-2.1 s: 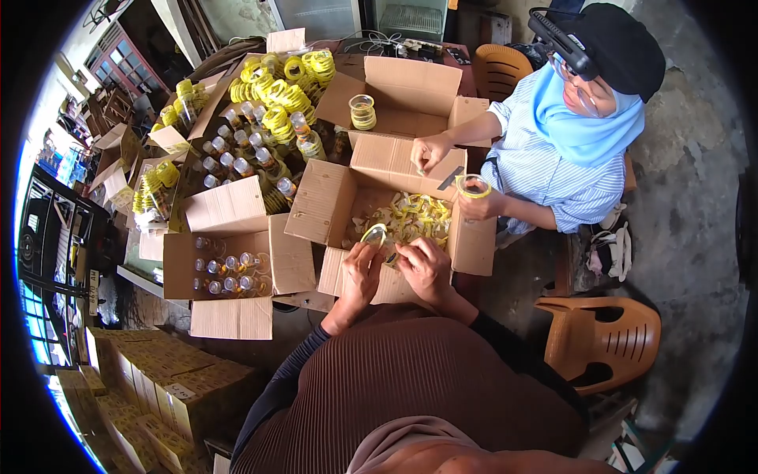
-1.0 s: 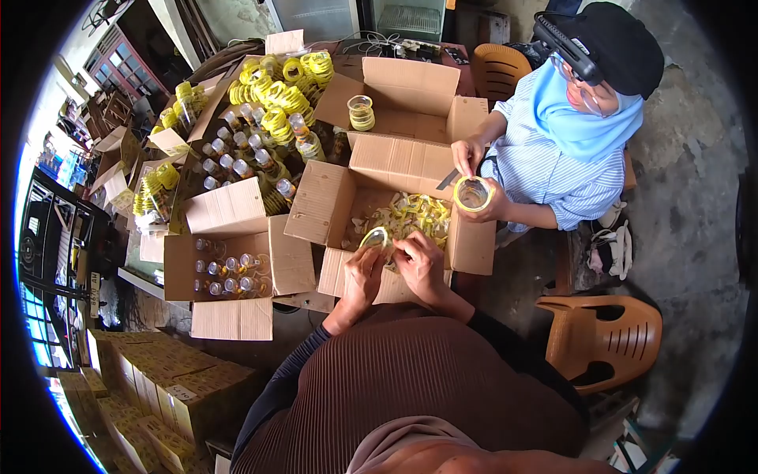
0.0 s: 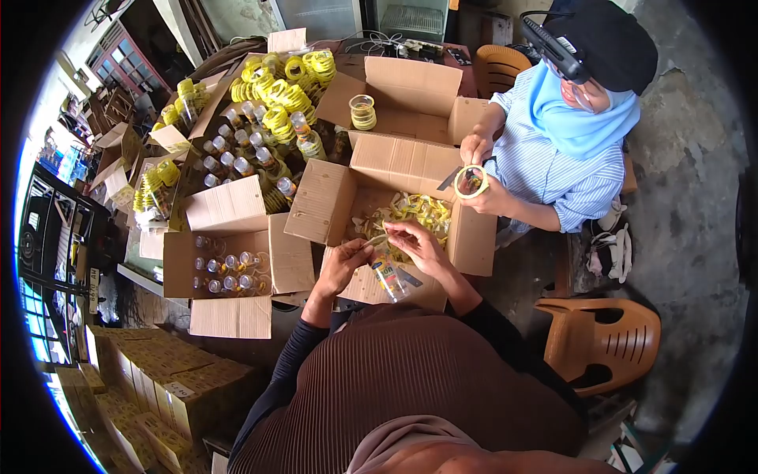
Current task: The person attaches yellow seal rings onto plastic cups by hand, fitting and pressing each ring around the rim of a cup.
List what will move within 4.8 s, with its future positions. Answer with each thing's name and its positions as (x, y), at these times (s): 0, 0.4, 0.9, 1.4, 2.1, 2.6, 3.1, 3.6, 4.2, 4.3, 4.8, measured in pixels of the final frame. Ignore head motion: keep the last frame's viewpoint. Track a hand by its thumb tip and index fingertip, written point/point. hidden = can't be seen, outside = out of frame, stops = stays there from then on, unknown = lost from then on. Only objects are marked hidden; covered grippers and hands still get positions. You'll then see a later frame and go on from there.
clear plastic cup with yellow rim: (386, 267) (382, 251) (374, 238) (367, 244) (363, 246) (376, 261) (379, 261) (380, 258) (370, 246) stops
left hand: (368, 244)/(374, 251) (372, 248)/(375, 242) (369, 250)/(374, 243) (381, 255)/(361, 215) (382, 257)/(366, 235) (382, 278)/(377, 247) (384, 275)/(378, 250) (383, 275)/(372, 239) (383, 263)/(372, 232) (384, 259)/(370, 230) (382, 255)/(358, 232)
right hand: (391, 235)/(388, 228) (396, 219)/(394, 219) (402, 224)/(401, 220) (387, 241)/(384, 235) (382, 250)/(383, 247) (376, 253)/(373, 242) (379, 244)/(378, 239) (396, 222)/(395, 221) (402, 224)/(400, 213) (404, 228)/(397, 211) (385, 244)/(385, 243)

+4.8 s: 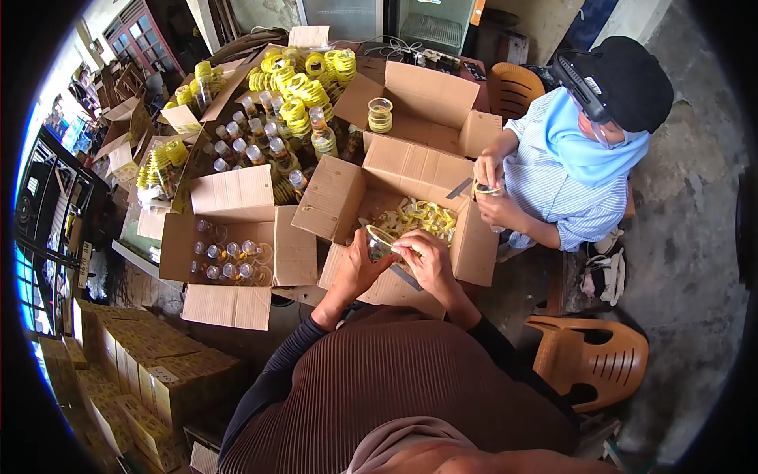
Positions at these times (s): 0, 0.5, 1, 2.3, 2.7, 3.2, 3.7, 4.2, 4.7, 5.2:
clear plastic cup with yellow rim: (379, 245) (378, 243) (384, 245) (392, 259) (387, 265) (376, 265) (372, 265) (373, 262) (374, 252) (370, 247)
left hand: (393, 255)/(371, 231) (387, 249)/(365, 218) (387, 258)/(375, 224) (378, 243)/(376, 240) (366, 237)/(367, 236) (375, 229)/(373, 225) (380, 233)/(379, 231) (379, 237)/(380, 234) (353, 223)/(358, 223) (353, 223)/(357, 226)
right hand: (398, 244)/(399, 242) (402, 237)/(408, 236) (401, 237)/(402, 231) (408, 240)/(408, 241) (412, 248)/(415, 244) (392, 230)/(392, 226) (395, 236)/(394, 234) (394, 237)/(392, 236) (399, 255)/(404, 250) (405, 266)/(413, 261)

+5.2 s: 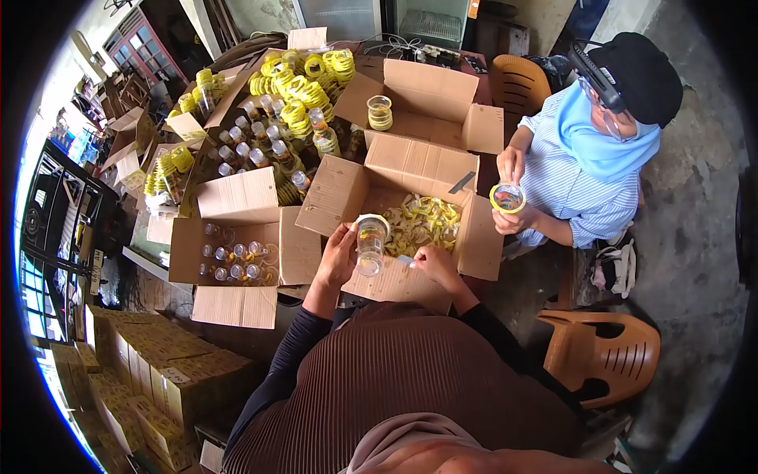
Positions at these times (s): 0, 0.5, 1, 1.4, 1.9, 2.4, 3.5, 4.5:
clear plastic cup with yellow rim: (371, 244) (389, 239) (379, 233) (379, 235) (380, 234) (379, 235) (390, 239) (386, 237)
flat metal blade: (407, 261) (411, 225) (400, 239) hidden hidden hidden hidden hidden
left hand: (353, 221)/(358, 224) (360, 224)/(362, 225) (380, 237)/(379, 235) (383, 238)/(382, 235) stops
right hand: (410, 262)/(417, 257) (414, 230)/(417, 227) (405, 244)/(406, 238) (402, 242)/(404, 238) (404, 228)/(407, 226) (400, 241)/(404, 238) (408, 231)/(412, 230) (400, 248)/(404, 244)

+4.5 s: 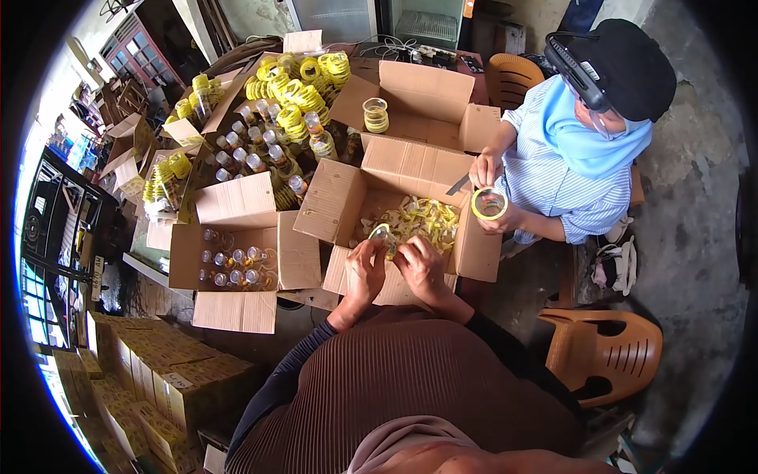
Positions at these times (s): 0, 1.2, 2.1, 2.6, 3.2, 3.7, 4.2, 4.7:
clear plastic cup with yellow rim: (383, 242) (383, 243) (378, 247) (377, 258) (375, 232) (375, 237) (384, 267) (374, 266)
left hand: (384, 244)/(380, 240) (380, 242)/(377, 237) (383, 245)/(381, 241) (358, 238)/(356, 236) (376, 245)/(383, 241) (375, 246)/(381, 245) (370, 244)/(373, 244) (357, 244)/(363, 243)
right hand: (397, 252)/(401, 248) (406, 245)/(409, 242) (394, 252)/(401, 251) (408, 272)/(410, 266) (392, 240)/(389, 243) (403, 240)/(405, 242) (419, 234)/(421, 232) (412, 253)/(417, 246)

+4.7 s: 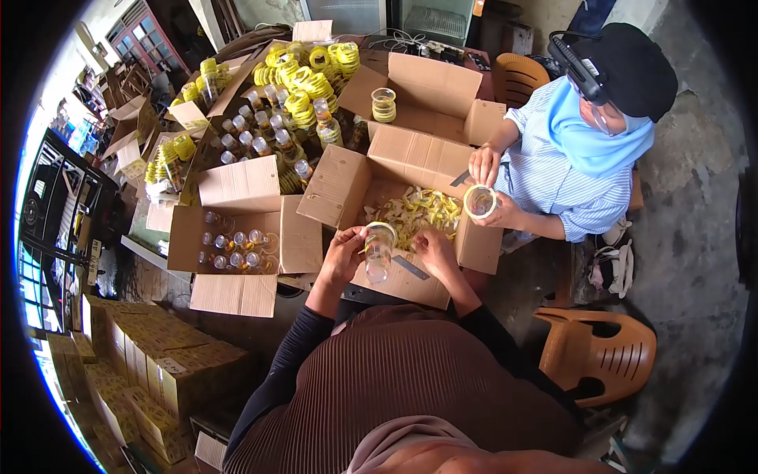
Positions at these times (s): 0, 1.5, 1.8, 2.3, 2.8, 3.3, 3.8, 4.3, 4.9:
clear plastic cup with yellow rim: (378, 250) (356, 220) (359, 218) (358, 215) (359, 213) (353, 214) (354, 217) stops
flat metal blade: (410, 267) (383, 232) hidden hidden hidden hidden (386, 220) stops
left hand: (362, 228)/(368, 227) (350, 209)/(357, 208) (353, 208)/(361, 206) (356, 201)/(362, 200) (354, 196)/(362, 198) (353, 199)/(361, 198) (353, 201)/(360, 196) (361, 206)/(362, 199) (362, 198)/(359, 194)
right hand: (415, 241)/(420, 234) (392, 237)/(389, 228) (388, 241)/(386, 230) (395, 223)/(397, 220) (388, 230)/(386, 221) (383, 224)/(385, 225) (391, 226)/(393, 219) stops

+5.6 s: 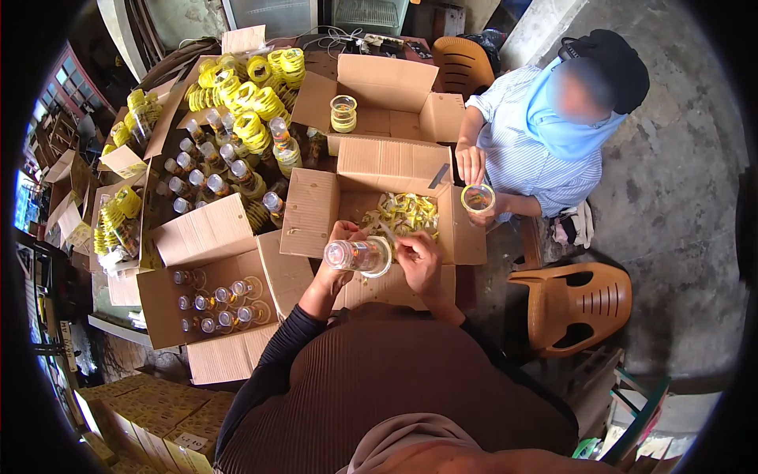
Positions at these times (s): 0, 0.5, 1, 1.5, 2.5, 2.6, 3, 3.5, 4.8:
clear plastic cup with yellow rim: (359, 256) (381, 266) (380, 257) (374, 240) (375, 238) (377, 240) (374, 247) (359, 239) (376, 247)
left hand: (364, 227)/(356, 224) (365, 229)/(354, 220) (373, 239)/(364, 233) (375, 251)/(380, 246) (372, 256)/(376, 245) (370, 255)/(369, 232) (374, 257)/(367, 226) (370, 252)/(362, 227) (378, 263)/(368, 222)

